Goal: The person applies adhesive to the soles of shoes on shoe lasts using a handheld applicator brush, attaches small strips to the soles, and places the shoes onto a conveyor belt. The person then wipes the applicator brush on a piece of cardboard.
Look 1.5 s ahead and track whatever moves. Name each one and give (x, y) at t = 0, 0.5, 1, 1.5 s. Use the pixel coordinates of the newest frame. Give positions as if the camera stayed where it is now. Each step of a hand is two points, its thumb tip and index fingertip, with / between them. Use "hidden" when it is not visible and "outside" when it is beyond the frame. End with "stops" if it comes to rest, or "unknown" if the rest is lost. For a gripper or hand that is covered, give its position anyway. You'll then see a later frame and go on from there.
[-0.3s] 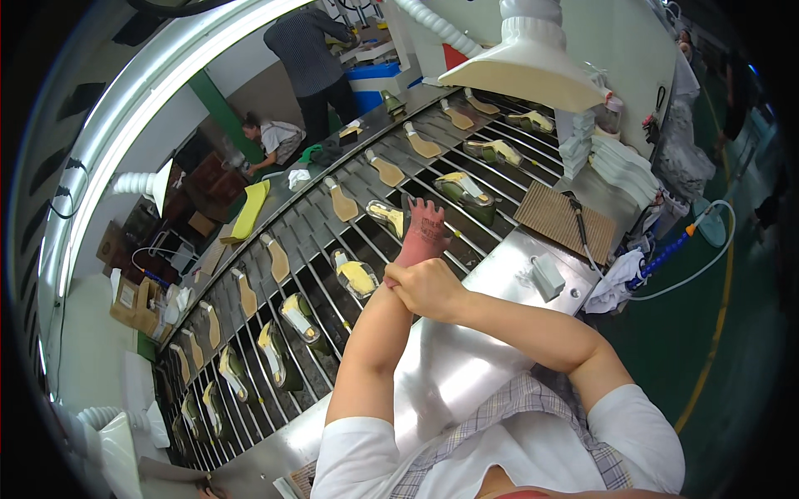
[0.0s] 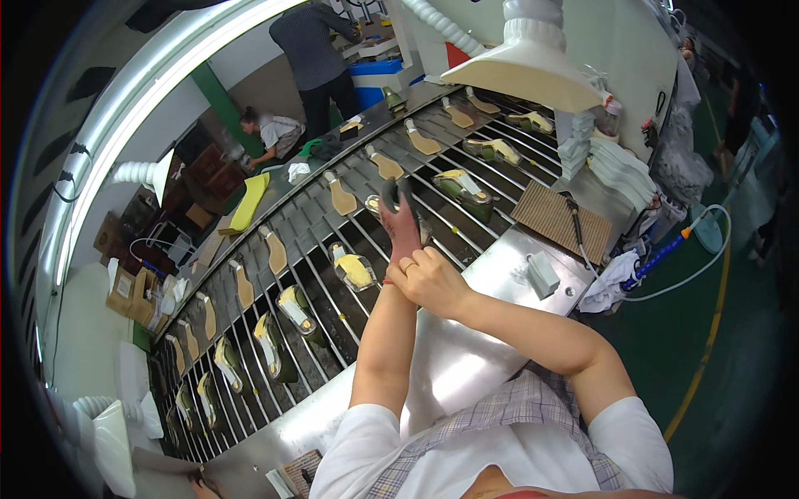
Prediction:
left hand: (407, 190)/(396, 183) (358, 229)/(375, 212) (436, 292)/(419, 270) (442, 299)/(427, 276)
right hand: (403, 277)/(401, 272) (417, 284)/(417, 277) (458, 332)/(461, 331) (584, 235)/(567, 231)

